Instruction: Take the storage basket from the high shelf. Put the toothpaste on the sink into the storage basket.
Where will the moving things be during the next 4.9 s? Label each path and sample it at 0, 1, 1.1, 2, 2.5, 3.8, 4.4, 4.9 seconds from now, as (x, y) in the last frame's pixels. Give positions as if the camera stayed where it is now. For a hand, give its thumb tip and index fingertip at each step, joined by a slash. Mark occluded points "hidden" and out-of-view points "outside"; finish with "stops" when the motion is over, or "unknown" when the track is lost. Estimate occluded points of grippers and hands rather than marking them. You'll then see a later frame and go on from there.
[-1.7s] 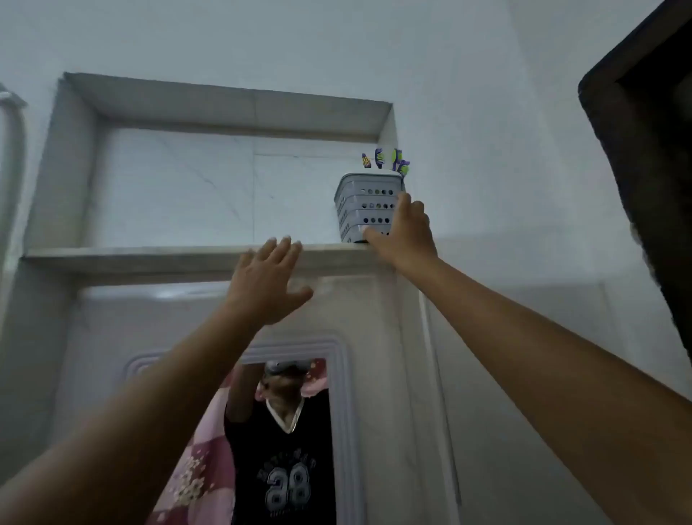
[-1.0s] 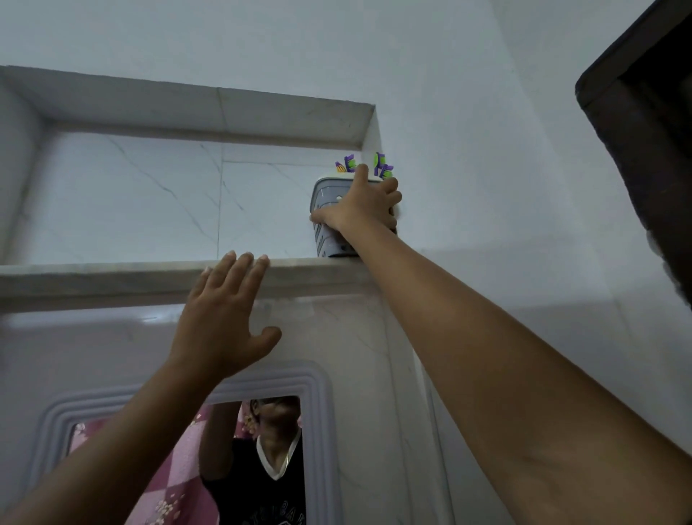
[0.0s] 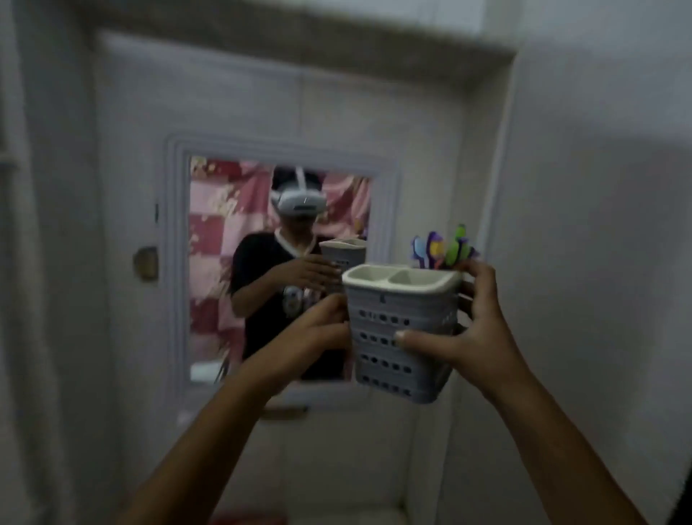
gray perforated storage basket: (402, 330) outside outside outside outside outside outside outside
red toothpaste tube with white cap: hidden outside outside (233, 502) (325, 492) outside outside hidden
large red toothpaste tube: hidden (192, 517) (192, 517) (192, 517) (192, 517) outside (225, 492) (331, 524)
left hand: (361, 338)/(369, 303) outside outside outside/(224, 504) outside/(332, 491) outside (209, 504)/(201, 510) outside
right hand: (406, 348)/(444, 270) outside outside outside outside outside outside outside

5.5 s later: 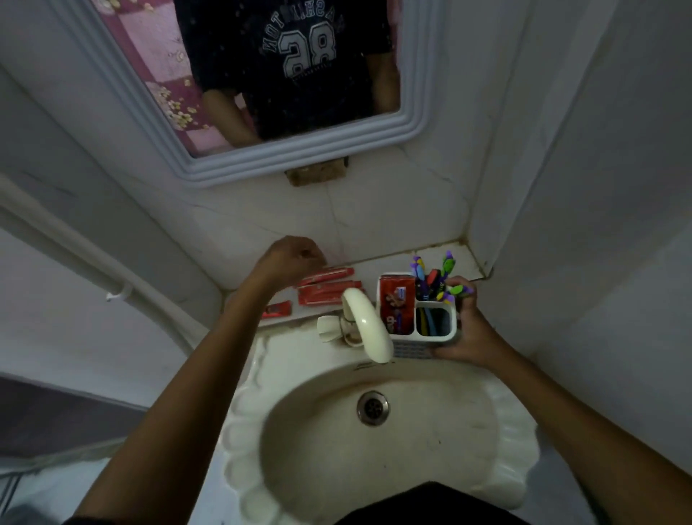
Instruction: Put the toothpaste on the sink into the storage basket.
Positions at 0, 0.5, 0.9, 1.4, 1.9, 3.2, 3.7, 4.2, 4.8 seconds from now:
small red toothpaste tube: (274, 312) (267, 312) (308, 241) hidden hidden hidden hidden hidden hidden
slim red toothpaste tube: (328, 299) (328, 299) (328, 299) (327, 299) (327, 299) (390, 247) (392, 270) (383, 318) (383, 318)
left hand: (322, 262)/(324, 265) (259, 326)/(256, 324) (330, 246)/(317, 234) (384, 268)/(386, 263) (308, 309)/(311, 296) (390, 232)/(393, 223) (405, 266)/(396, 252) (344, 260)/(340, 257) (328, 297)/(351, 267)

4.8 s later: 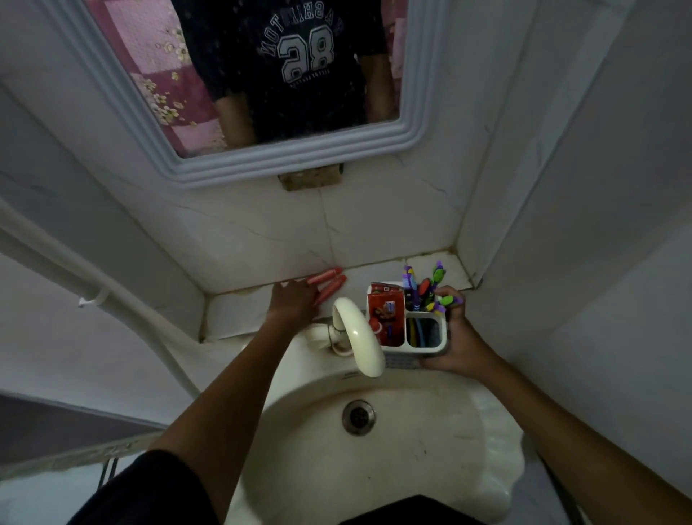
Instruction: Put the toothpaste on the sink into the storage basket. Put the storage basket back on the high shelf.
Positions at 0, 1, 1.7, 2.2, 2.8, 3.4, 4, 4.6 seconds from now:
gray perforated storage basket: (407, 326) (403, 333) (403, 327) (403, 326) (404, 334) (405, 333) (474, 157) hidden
slim red toothpaste tube: (327, 291) (420, 314) (423, 329) (423, 329) (423, 329) (423, 329) (423, 329) hidden
slim red toothpaste tube: (322, 276) (322, 276) (318, 279) (315, 266) (431, 301) hidden hidden hidden
left hand: (316, 305)/(341, 274) (427, 298)/(424, 289) (308, 298)/(303, 283) (304, 262)/(303, 253) (423, 308)/(423, 290) (379, 260)/(364, 289) outside/(442, 30) unknown
right hand: (413, 361)/(431, 292) (412, 354)/(429, 288) (410, 357)/(434, 290) (414, 359)/(430, 291) (409, 356)/(431, 289) (415, 309)/(398, 317) (471, 168)/(527, 81) unknown

